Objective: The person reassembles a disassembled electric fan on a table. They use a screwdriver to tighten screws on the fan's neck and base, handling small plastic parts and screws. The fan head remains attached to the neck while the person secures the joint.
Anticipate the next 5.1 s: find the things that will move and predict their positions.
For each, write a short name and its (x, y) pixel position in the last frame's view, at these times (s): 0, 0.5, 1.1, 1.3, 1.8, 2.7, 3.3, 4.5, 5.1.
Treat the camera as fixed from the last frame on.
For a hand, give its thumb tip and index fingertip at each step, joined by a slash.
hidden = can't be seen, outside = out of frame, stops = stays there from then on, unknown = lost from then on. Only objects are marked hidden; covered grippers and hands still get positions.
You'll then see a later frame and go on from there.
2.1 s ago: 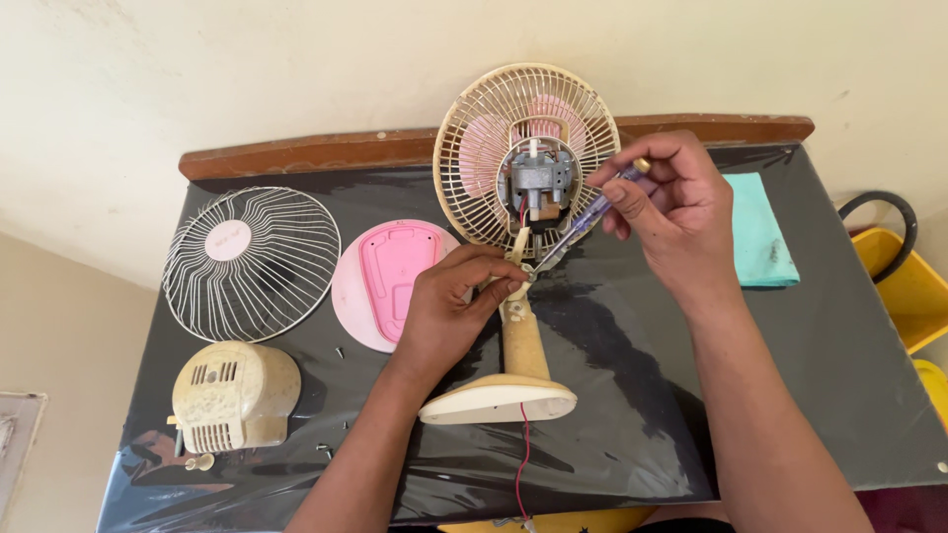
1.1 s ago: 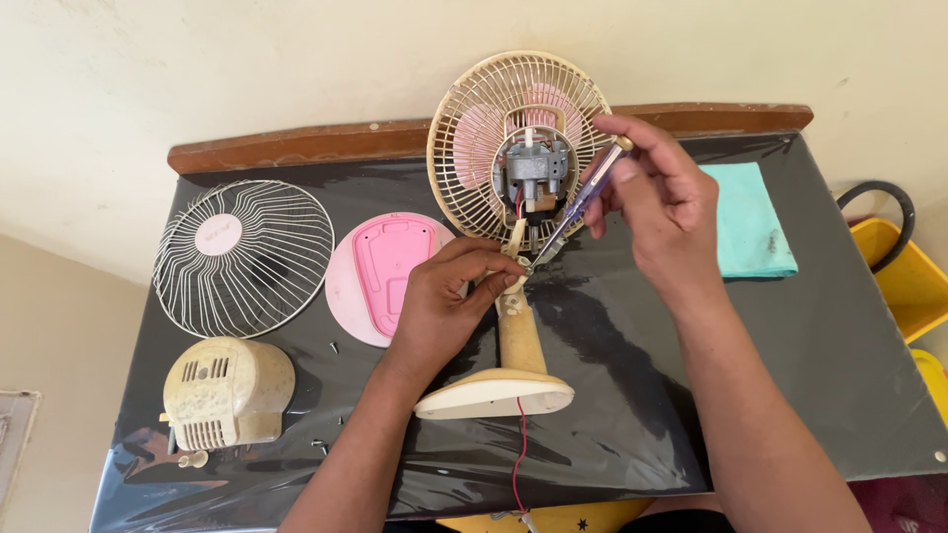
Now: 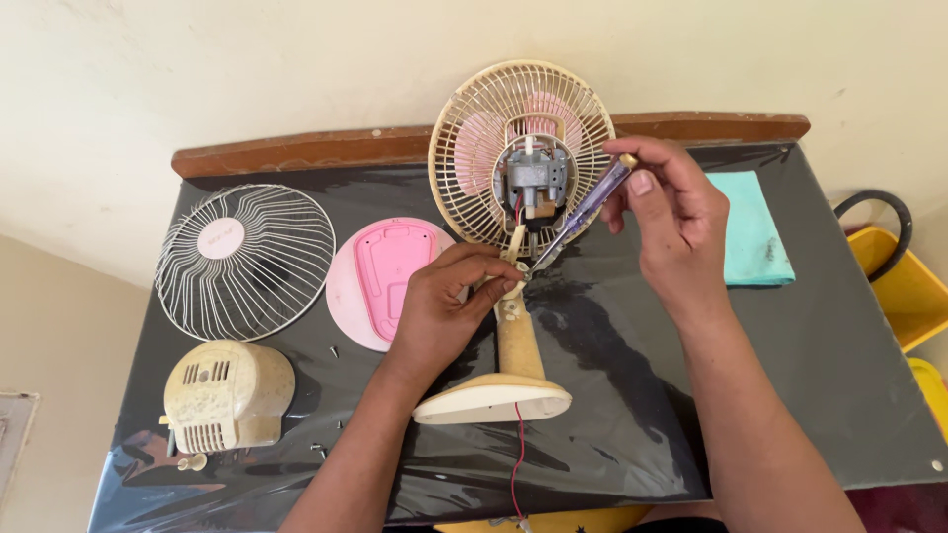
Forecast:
right hand: (632, 182)/(619, 159) (635, 181)/(620, 162) (614, 186)/(628, 160) (619, 176)/(618, 153) (616, 180)/(622, 155) (617, 174)/(626, 158) (613, 188)/(616, 155) (616, 185)/(620, 156) (605, 192)/(610, 140)

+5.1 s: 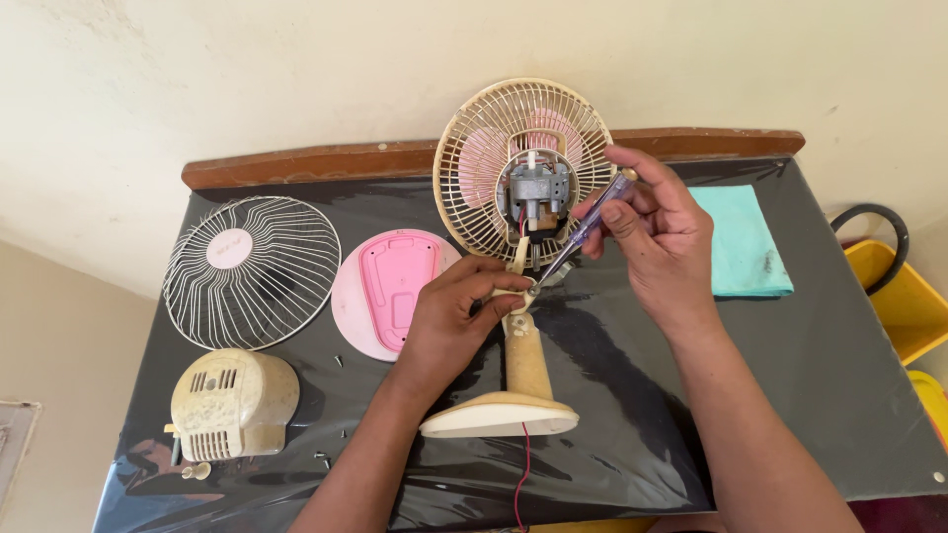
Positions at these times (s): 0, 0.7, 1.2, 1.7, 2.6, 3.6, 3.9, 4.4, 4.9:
purple-handled screwdriver: (585, 230) (587, 227) (598, 221) (605, 245) (621, 261) (610, 265) (607, 262) (611, 250) (616, 252)
left hand: (522, 302)/(525, 282) (524, 301)/(530, 282) (522, 299)/(529, 282) (514, 289)/(520, 272) (520, 291)/(527, 271) (513, 289)/(519, 270) (493, 279)/(507, 267) (409, 308)/(428, 290) (447, 354)/(461, 331)
right hand: (606, 203)/(610, 152) (600, 199)/(605, 164) (626, 187)/(633, 150) (583, 266)/(574, 252) (578, 279)/(577, 267) (587, 294)/(577, 274) (592, 288)/(576, 271) (600, 271)/(581, 257) (599, 273)/(586, 262)

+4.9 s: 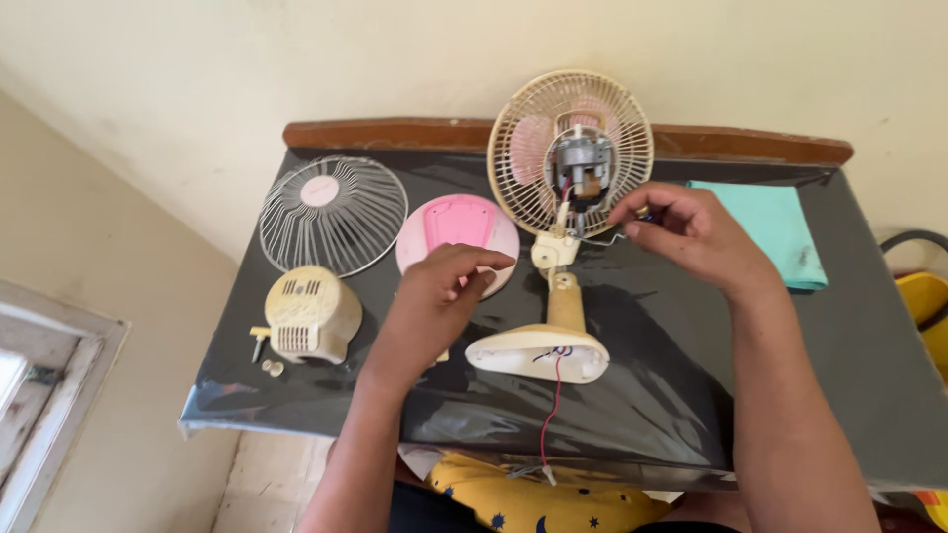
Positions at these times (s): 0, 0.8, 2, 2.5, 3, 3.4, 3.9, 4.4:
purple-handled screwdriver: (647, 216) (653, 223) (647, 227) (628, 226) (620, 229) stops
small white plastic disc with stem: hidden hidden (524, 267) (559, 211) (558, 215) (551, 214) (557, 218) (560, 218)
left hand: (488, 281)/(503, 263) (533, 296)/(559, 275) (520, 274)/(516, 256) (551, 205)/(563, 199) (547, 229)/(547, 212) (545, 226)/(539, 212) (547, 228)/(541, 213) (552, 234)/(548, 216)
right hand: (630, 234)/(619, 224) (628, 235)/(615, 230) (616, 251)/(605, 234) (585, 246)/(588, 226) stops

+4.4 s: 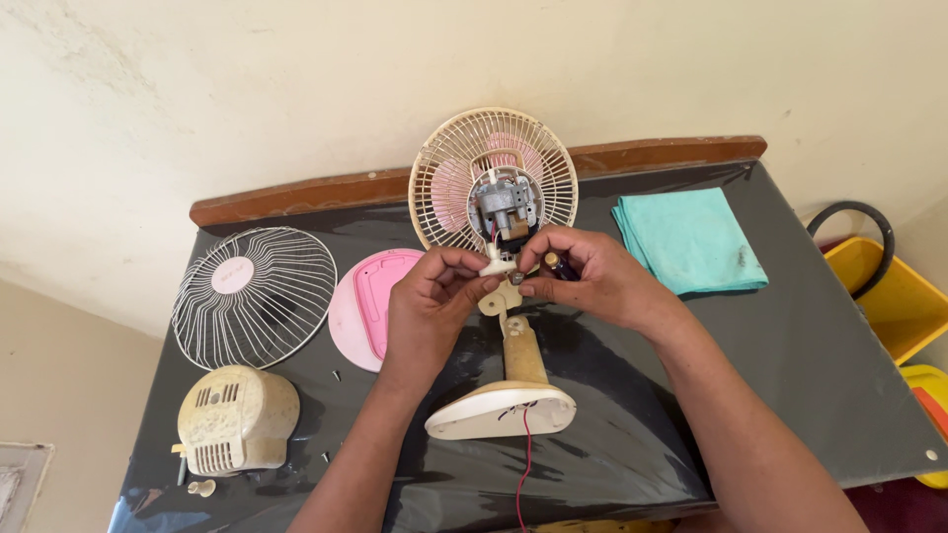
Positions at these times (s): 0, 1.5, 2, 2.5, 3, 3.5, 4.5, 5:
purple-handled screwdriver: (560, 266) (552, 263) (548, 264) (541, 268) (539, 269) (536, 261) (578, 196) (597, 210)
cream table fan: (504, 244) (503, 239) (502, 238) (499, 237) (498, 236) (495, 252) (452, 261) (463, 259)
small white plastic disc with stem: (496, 265) (493, 260) (490, 255) (488, 258) (485, 261) (482, 238) (467, 252) (475, 240)
left hand: (491, 283)/(484, 266) (490, 276)/(479, 266) (483, 271)/(475, 245) (485, 272)/(479, 251) (483, 274)/(481, 251) (483, 250)/(481, 221) (455, 267)/(463, 238) (472, 252)/(478, 223)
right hand: (523, 294)/(527, 275) (514, 279)/(519, 267) (513, 279)/(515, 249) (511, 275)/(505, 247) (511, 277)/(505, 249) (505, 266)/(502, 226) (572, 210)/(554, 195) (621, 208)/(609, 202)

